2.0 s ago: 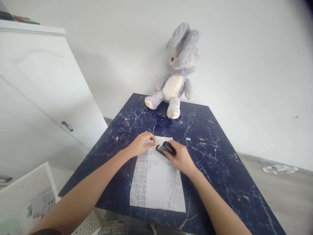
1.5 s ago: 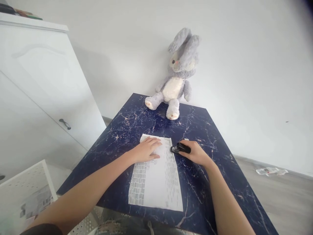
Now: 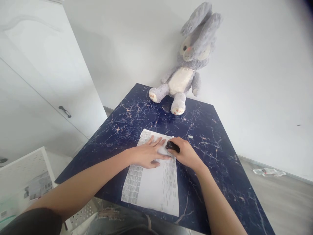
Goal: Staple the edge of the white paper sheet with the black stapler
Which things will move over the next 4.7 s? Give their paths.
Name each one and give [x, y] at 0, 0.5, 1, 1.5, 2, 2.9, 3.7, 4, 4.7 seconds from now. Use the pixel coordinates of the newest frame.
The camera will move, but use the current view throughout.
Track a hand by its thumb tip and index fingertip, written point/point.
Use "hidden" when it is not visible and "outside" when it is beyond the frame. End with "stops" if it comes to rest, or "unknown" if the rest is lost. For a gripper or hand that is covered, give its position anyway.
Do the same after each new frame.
black stapler: [173, 146] [167, 144] [164, 142] [165, 143] [165, 143] [156, 142] [164, 136] [138, 143] [181, 157]
white printed paper sheet: [153, 172] [147, 169] [142, 166] [141, 167] [142, 167] [141, 173] [139, 170] [138, 171] [186, 176]
small silver staple strip: [190, 136] [190, 136] [190, 136] [171, 128] [150, 120] [146, 121] stops
left hand: [159, 165]/[171, 159] [153, 163]/[165, 156] [144, 159]/[158, 152] [143, 161]/[157, 154] [139, 123]/[135, 132] [152, 154]/[158, 133] [143, 121]/[147, 126] [125, 109]/[122, 121] [134, 113]/[129, 124]
right hand: [170, 149]/[169, 146] [163, 146]/[163, 142] [162, 145]/[163, 143] [185, 135]/[183, 131] [150, 120]/[149, 119] [159, 134]/[160, 134] [163, 137]/[166, 139] [141, 148]/[140, 146] [179, 160]/[182, 160]

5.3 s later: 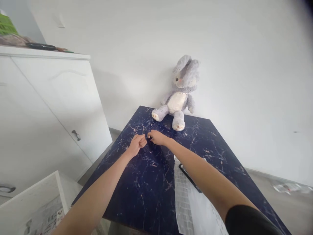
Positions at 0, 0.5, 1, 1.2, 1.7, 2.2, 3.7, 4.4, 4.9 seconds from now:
black stapler: [189, 178] [189, 178] [189, 178] [189, 178] [189, 178] [189, 178] [172, 159] [172, 162] [168, 158]
white printed paper sheet: [198, 202] [198, 202] [198, 202] [198, 202] [198, 202] [198, 202] [172, 186] [173, 190] [173, 190]
small silver staple strip: [149, 137] [173, 142] [197, 147] stops
left hand: [145, 135]/[137, 143] [149, 136]/[140, 144] [151, 139]/[142, 146] [151, 140]/[142, 146] [152, 140]/[143, 147] [152, 140]/[144, 146] [162, 155]/[164, 151] [162, 146]/[166, 146] [165, 147]/[165, 145]
right hand: [152, 139]/[148, 137] [195, 144]/[192, 144] [204, 153]/[201, 153] [202, 156]/[199, 154] [198, 158]/[194, 154] [202, 157]/[198, 150] [173, 165]/[171, 162] [178, 171]/[172, 158] [175, 163]/[165, 155]

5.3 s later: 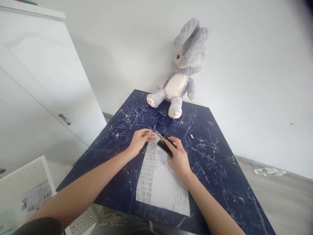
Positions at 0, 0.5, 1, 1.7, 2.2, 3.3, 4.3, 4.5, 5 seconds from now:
black stapler: [166, 145] [166, 146] [165, 149] [165, 149] [165, 149] [167, 153] [187, 163] stops
white printed paper sheet: [162, 174] [163, 173] [163, 173] [163, 175] [163, 174] [163, 173] [185, 184] [184, 183] [140, 164]
left hand: [153, 132]/[154, 132] [152, 130]/[155, 130] [159, 143]/[160, 143] [158, 145]/[159, 144] [158, 145]/[159, 145] [153, 149]/[157, 146] [147, 127]/[145, 134] [128, 117]/[122, 126] [101, 112]/[102, 124]
right hand: [172, 151]/[163, 141] [169, 154]/[166, 148] [167, 156]/[165, 151] [167, 156]/[165, 151] [167, 156]/[165, 151] [166, 157]/[165, 154] [198, 148]/[193, 141] [185, 140]/[188, 134] [140, 126]/[142, 119]

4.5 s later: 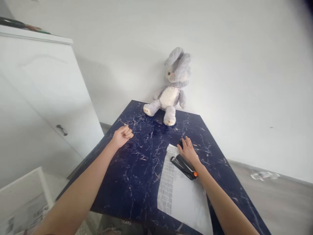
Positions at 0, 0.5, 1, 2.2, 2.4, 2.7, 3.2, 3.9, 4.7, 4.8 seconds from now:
black stapler: [184, 167] [184, 167] [184, 167] [183, 147] [181, 152] [179, 154] [178, 160] [172, 161] [164, 161] [168, 160]
white printed paper sheet: [182, 189] [139, 172] [126, 167] [152, 173] [151, 174] [151, 174] [151, 171] [153, 176] stops
left hand: [129, 125]/[123, 134] [104, 122]/[104, 132] [106, 120]/[107, 131] [160, 161]/[164, 149] [160, 163]/[163, 149] [161, 164]/[166, 152] [162, 167]/[166, 153] [166, 173]/[169, 155] [165, 173]/[166, 152] [165, 174]/[166, 152]
right hand: [181, 146]/[183, 140] [139, 134]/[141, 128] [132, 134]/[128, 132] [185, 150]/[182, 148] [184, 154]/[180, 151] [181, 155]/[177, 152] [179, 164]/[174, 159] [171, 165]/[168, 160] [167, 152]/[167, 156] [168, 152]/[166, 157]

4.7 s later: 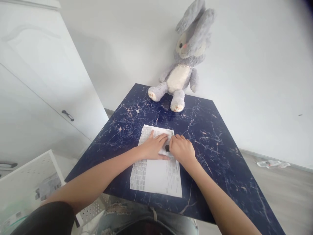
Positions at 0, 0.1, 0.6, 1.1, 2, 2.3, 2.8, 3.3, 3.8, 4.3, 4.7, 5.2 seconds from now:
black stapler: [169, 148] [174, 148] [182, 147] [200, 166] stops
white printed paper sheet: [157, 163] [157, 163] [154, 165] [149, 168] [156, 166] [185, 174] [194, 173] [194, 173] [194, 173] [194, 173] [184, 163] [169, 157]
left hand: [170, 161]/[172, 139] [170, 161]/[172, 140] [162, 149]/[167, 139] [120, 119]/[123, 118] [125, 118]/[129, 119] [126, 119]/[130, 119] [124, 119]/[127, 119] [125, 118]/[129, 117] [126, 118]/[130, 118] [132, 119]/[136, 121] [136, 121]/[139, 124] [145, 122]/[150, 124]
right hand: [173, 139]/[172, 143] [174, 139]/[172, 144] [180, 149]/[184, 150] [147, 134]/[151, 131] [159, 138]/[156, 131] [184, 145]/[179, 136] [177, 132]/[174, 128] [134, 114]/[133, 110] [159, 115]/[157, 113] [197, 151]/[192, 142] [186, 142]/[182, 134] [172, 138]/[168, 130]

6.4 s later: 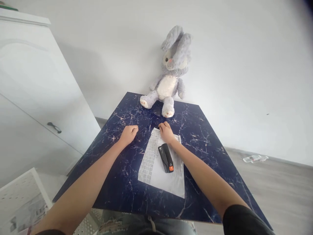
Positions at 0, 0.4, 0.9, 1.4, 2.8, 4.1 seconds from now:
black stapler: [166, 158] [166, 158] [166, 158] [166, 158] [166, 158] [126, 154]
white printed paper sheet: [163, 163] [178, 167] [191, 166] [190, 166] [198, 168] [124, 163]
left hand: [136, 129]/[134, 134] [137, 129]/[135, 134] [137, 129]/[135, 134] [138, 129]/[136, 134] [126, 125]/[126, 129] [112, 118]/[109, 123]
right hand: [161, 127]/[158, 127] [175, 131]/[172, 132] [188, 131]/[184, 130] [181, 137]/[180, 130] [187, 139]/[184, 136] [127, 159]/[126, 147]

